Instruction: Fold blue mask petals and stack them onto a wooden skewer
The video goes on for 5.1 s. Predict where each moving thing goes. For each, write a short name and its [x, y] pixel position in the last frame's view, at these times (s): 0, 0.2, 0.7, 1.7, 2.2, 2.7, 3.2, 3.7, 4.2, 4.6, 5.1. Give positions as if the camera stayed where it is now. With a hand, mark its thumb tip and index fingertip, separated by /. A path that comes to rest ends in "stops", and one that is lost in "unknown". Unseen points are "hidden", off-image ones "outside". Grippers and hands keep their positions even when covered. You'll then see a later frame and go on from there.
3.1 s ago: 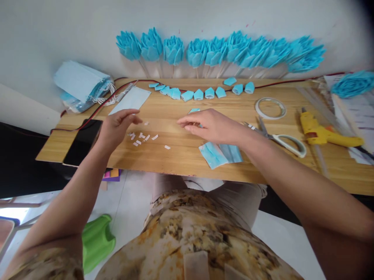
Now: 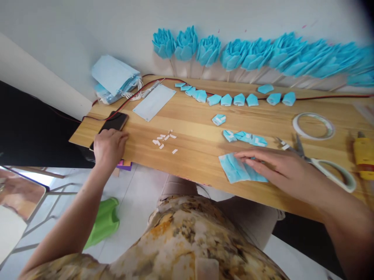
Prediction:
left hand: [127, 137]/[128, 136] [131, 135]/[132, 138] [165, 139]/[172, 139] [160, 141]/[171, 137] [152, 141]/[161, 137] [159, 143]/[170, 138] [166, 143]/[174, 133] [168, 143]/[176, 133] [166, 142]/[176, 137] stops
right hand: [249, 160]/[233, 159] [248, 159]/[233, 159] [193, 152]/[185, 154] [184, 136]/[180, 139] [179, 135]/[175, 137] [179, 136]/[177, 141] [179, 134]/[176, 138] [177, 132]/[177, 135] [179, 133]/[174, 135] [180, 131]/[178, 135] [180, 132]/[177, 137]

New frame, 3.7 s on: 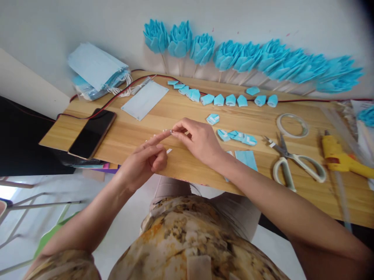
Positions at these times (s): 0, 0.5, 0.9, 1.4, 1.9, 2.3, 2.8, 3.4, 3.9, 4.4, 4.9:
left hand: [164, 144]/[172, 133] [163, 142]/[174, 137] [163, 143]/[175, 137] [163, 142]/[176, 138] [161, 140]/[176, 134] [136, 126]/[144, 118] [139, 113]/[142, 111] [167, 149]/[174, 146] [215, 166]/[222, 165] [254, 189]/[251, 189] [237, 136]/[237, 132]
right hand: [174, 132]/[173, 134] [176, 133]/[170, 135] [177, 130]/[174, 136] [177, 132]/[174, 137] [178, 130]/[176, 135] [177, 125]/[178, 131] [164, 129]/[161, 131] [262, 143]/[254, 146] [260, 160]/[261, 162] [287, 168]/[283, 157] [288, 168]/[290, 152]

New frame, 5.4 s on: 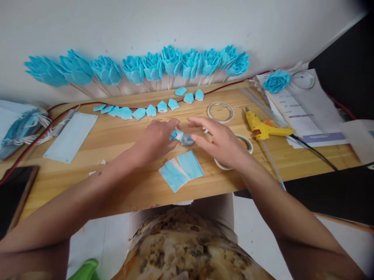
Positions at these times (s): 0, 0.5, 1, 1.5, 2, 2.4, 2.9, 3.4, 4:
folded blue mask petal: [176, 135] [178, 143] [181, 136] [169, 132] [172, 132] [173, 132] [175, 137] [181, 148] [181, 147]
small white tape piece: [207, 133] [207, 133] [207, 133] [207, 133] [206, 130] [206, 127] [210, 121] [190, 141] [187, 141]
left hand: [173, 139]/[178, 131] [180, 149]/[188, 116] [182, 138]/[178, 145] [172, 136]/[171, 140] [170, 136]/[170, 145] [170, 135]/[172, 146] [173, 139]/[170, 153] [180, 148]/[175, 161] [177, 147]/[175, 161]
right hand: [195, 138]/[189, 123] [184, 143]/[175, 116] [190, 137]/[183, 110] [216, 130]/[209, 128] [208, 129]/[205, 129] [208, 127]/[207, 129] [213, 119]/[211, 123] [192, 143]/[185, 144] [192, 144]/[184, 145]

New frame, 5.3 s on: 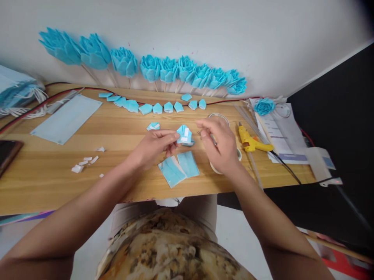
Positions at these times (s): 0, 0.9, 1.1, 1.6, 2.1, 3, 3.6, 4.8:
folded blue mask petal: [184, 135] [182, 133] [179, 133] [180, 132] [182, 131] [181, 133] [141, 127] [136, 129]
left hand: [183, 136]/[179, 145] [183, 134]/[178, 139] [182, 136]/[178, 139] [180, 131]/[176, 139] [180, 135]/[175, 138] [179, 131]/[174, 137] [134, 124]/[134, 129] [184, 145]/[188, 140]
right hand: [202, 133]/[191, 125] [183, 138]/[179, 121] [182, 139]/[177, 123] [184, 128]/[178, 118] [188, 125]/[181, 119] [184, 129]/[183, 120] [203, 114]/[198, 109] [220, 160]/[219, 144]

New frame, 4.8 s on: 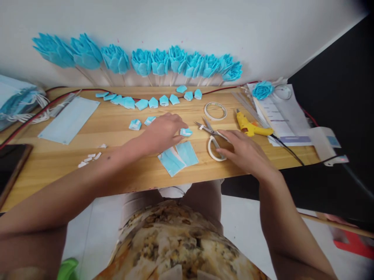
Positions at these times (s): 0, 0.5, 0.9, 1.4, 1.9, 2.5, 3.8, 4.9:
folded blue mask petal: [186, 132] [173, 118] [171, 119] [168, 117] stops
blue and white mask rectangle: [187, 154] [187, 154] [187, 154] [188, 150] [173, 115] [177, 101] [170, 119] [165, 118]
blue mask rectangle: [172, 161] [172, 161] [172, 161] [172, 161] [159, 147] [166, 143] [174, 146] [174, 146]
left hand: [182, 135]/[185, 130] [171, 121]/[175, 117] [167, 120]/[173, 119] [155, 135]/[165, 137] [175, 124]/[175, 109] [172, 137]/[170, 111] [167, 122]/[163, 126] [164, 118]/[162, 121]
right hand: [219, 148]/[217, 132] [214, 143]/[210, 130] [200, 140]/[195, 134] [190, 142]/[190, 143] [176, 112]/[181, 111] [181, 99]/[185, 88] [172, 113]/[170, 97] [171, 111]/[166, 103]

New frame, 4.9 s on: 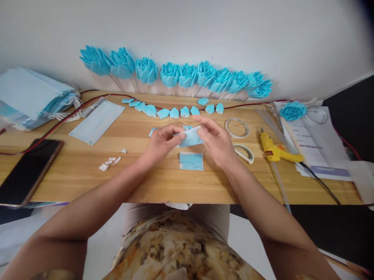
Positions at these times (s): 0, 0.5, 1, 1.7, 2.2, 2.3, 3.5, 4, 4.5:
blue and white mask rectangle: [191, 137] [189, 126] [190, 124] [183, 122] [182, 125] [182, 125] [185, 127] [188, 133] [188, 129]
left hand: [188, 135]/[184, 136] [182, 128]/[178, 129] [182, 126]/[187, 132] [177, 127]/[182, 126] [180, 128]/[182, 129] [180, 128]/[182, 130] [184, 133]/[182, 140] [186, 138]/[182, 129] [189, 133]/[183, 146]
right hand: [197, 129]/[191, 119] [192, 133]/[191, 132] [198, 130]/[195, 134] [200, 130]/[197, 123] [193, 134]/[191, 132] [192, 133]/[192, 133] [201, 124]/[196, 118] [189, 139]/[188, 116] [190, 135]/[189, 117]

